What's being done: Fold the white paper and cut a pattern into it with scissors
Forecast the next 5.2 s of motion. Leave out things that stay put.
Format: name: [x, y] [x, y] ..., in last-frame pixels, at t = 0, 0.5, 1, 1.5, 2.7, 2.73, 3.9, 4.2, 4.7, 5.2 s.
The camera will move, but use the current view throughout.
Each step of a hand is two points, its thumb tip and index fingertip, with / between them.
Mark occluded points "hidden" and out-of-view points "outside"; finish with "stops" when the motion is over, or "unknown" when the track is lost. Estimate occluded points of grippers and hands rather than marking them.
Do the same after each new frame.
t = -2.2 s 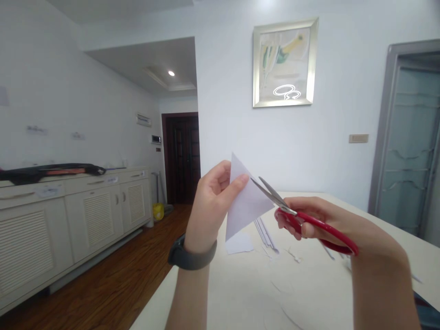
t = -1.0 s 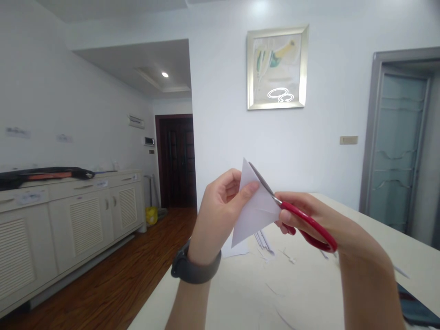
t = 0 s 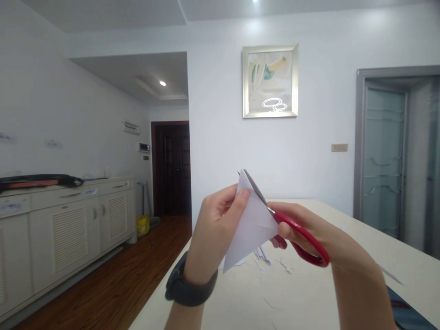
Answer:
folded white paper triangle: [250, 224] [249, 224] [250, 228] [251, 228] [250, 229] [250, 229] [249, 229] [248, 228] [248, 230] [245, 233]
left hand: [250, 192]/[248, 211] [249, 189]/[245, 214] [244, 186]/[234, 217] [241, 188]/[230, 218] [245, 189]/[236, 216] [245, 189]/[236, 216] [240, 186]/[233, 215] [238, 186]/[231, 215] [241, 187]/[234, 215] [239, 186]/[236, 213]
right hand: [272, 222]/[272, 238] [271, 224]/[272, 243] [272, 225]/[277, 247] [276, 227]/[280, 248] [270, 226]/[278, 244] [270, 226]/[278, 244] [274, 224]/[276, 253] [275, 224]/[273, 252] [274, 225]/[279, 250] [272, 225]/[279, 250]

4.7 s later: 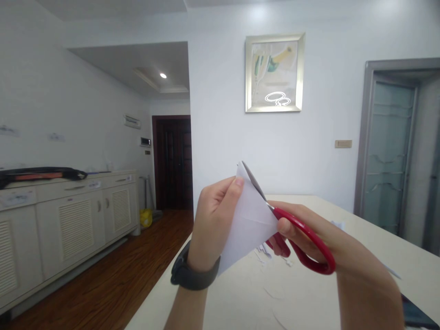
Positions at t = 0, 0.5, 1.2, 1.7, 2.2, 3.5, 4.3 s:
folded white paper triangle: [247, 224] [245, 226] [243, 233] [244, 236] [242, 234] [245, 221] [255, 205]
red-handled scissors: [276, 212] [275, 211] [274, 216] [274, 217] [272, 214] [280, 194] [285, 178]
left hand: [241, 181]/[234, 208] [239, 180]/[235, 207] [233, 180]/[225, 207] [235, 179]/[225, 207] [231, 177]/[222, 205] [241, 180]/[237, 202] [264, 202]/[263, 199]
right hand: [274, 219]/[278, 243] [271, 219]/[278, 243] [265, 235]/[280, 251] [265, 230]/[281, 250] [258, 233]/[278, 248] [273, 206]/[280, 213] [265, 201]/[272, 194]

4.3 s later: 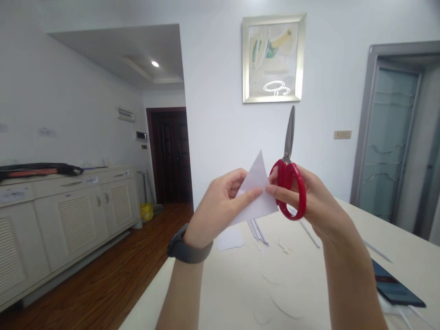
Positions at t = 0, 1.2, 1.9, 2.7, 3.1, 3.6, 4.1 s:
folded white paper triangle: [255, 194] [257, 182] [253, 193] [252, 181] [252, 188] [253, 193] [259, 186]
red-handled scissors: [287, 165] [303, 155] [296, 159] [297, 163] [289, 166] [291, 167] [302, 156]
left hand: [265, 191]/[263, 188] [267, 218]/[274, 198] [258, 194]/[264, 184] [249, 182]/[246, 182] [254, 182]/[254, 169] [244, 177]/[235, 184] [264, 194]/[266, 180]
right hand: [266, 189]/[273, 183] [274, 175]/[282, 172] [270, 181]/[276, 180] [272, 184]/[281, 178] [269, 191]/[281, 183] [271, 191]/[282, 183] [278, 177]/[284, 172]

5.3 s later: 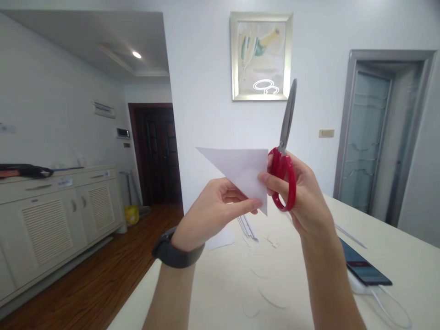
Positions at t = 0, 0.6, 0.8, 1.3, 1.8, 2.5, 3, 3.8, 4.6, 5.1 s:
folded white paper triangle: [244, 171] [246, 166] [246, 169] [247, 167] [251, 163] [244, 179] [244, 190] [247, 192] [246, 184] [250, 192]
red-handled scissors: [282, 153] [283, 151] [283, 153] [285, 151] [288, 151] [280, 159] [282, 158] [284, 160] [288, 153] [292, 159]
left hand: [263, 208]/[263, 201] [270, 208]/[269, 210] [269, 211]/[268, 210] [268, 207]/[268, 209] [266, 210]/[264, 224] [246, 190]/[245, 196] [247, 183]/[244, 193] [225, 175]/[228, 173] [238, 180]/[241, 181] [247, 192]/[248, 188]
right hand: [259, 177]/[268, 172] [262, 173]/[271, 170] [260, 174]/[271, 171] [261, 174]/[273, 171] [264, 174]/[275, 171] [261, 184]/[268, 177] [262, 180]/[268, 174] [261, 187]/[273, 177] [266, 174]/[273, 170] [262, 179]/[271, 173]

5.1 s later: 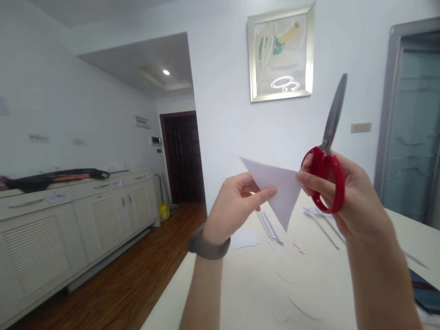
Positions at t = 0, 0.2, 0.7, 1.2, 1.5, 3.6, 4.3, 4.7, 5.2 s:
folded white paper triangle: [278, 187] [271, 184] [273, 181] [276, 173] [277, 174] [301, 153] [296, 157] [278, 165] [279, 163]
red-handled scissors: [324, 152] [315, 148] [320, 145] [332, 140] [341, 138] [374, 128] [364, 132] [338, 137] [341, 137]
left hand: [276, 187]/[275, 184] [277, 189]/[277, 186] [282, 198]/[283, 197] [289, 205]/[294, 198] [291, 204]/[298, 192] [218, 185]/[275, 201] [279, 180]/[260, 169] [285, 185]/[268, 161] [281, 183]/[260, 155]
right hand: [291, 174]/[300, 168] [291, 168]/[299, 164] [292, 168]/[300, 162] [298, 163]/[306, 158] [304, 160]/[311, 155] [326, 152]/[341, 147] [320, 154]/[332, 149] [301, 160]/[312, 157] [305, 156]/[314, 153]

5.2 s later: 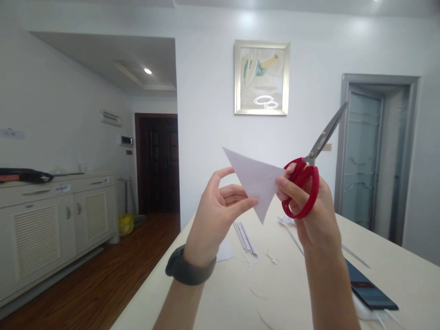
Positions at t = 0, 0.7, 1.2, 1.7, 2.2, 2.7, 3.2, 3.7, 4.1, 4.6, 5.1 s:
folded white paper triangle: [257, 181] [261, 178] [246, 174] [184, 164] [192, 169] [191, 169] [189, 174] [190, 175] [195, 170] [199, 171] [213, 177]
red-handled scissors: [307, 162] [312, 160] [306, 162] [296, 166] [306, 164] [265, 205] [262, 207] [263, 211] [264, 213] [268, 213] [283, 188]
left hand: [258, 200]/[240, 171] [270, 210]/[270, 222] [256, 201]/[247, 223] [226, 180]/[227, 199] [234, 184]/[239, 204] [232, 183]/[237, 205] [236, 188]/[239, 204] [235, 189]/[239, 205] [240, 191]/[243, 204] [244, 192]/[247, 203] [261, 199]/[261, 209]
right hand: [279, 176]/[286, 174] [283, 173]/[291, 174] [281, 172]/[286, 174] [292, 166]/[282, 185] [317, 162]/[284, 176] [264, 215]/[252, 225] [269, 220]/[260, 236] [267, 222]/[261, 239] [266, 227]/[261, 240] [273, 227]/[263, 239] [259, 201]/[270, 196]

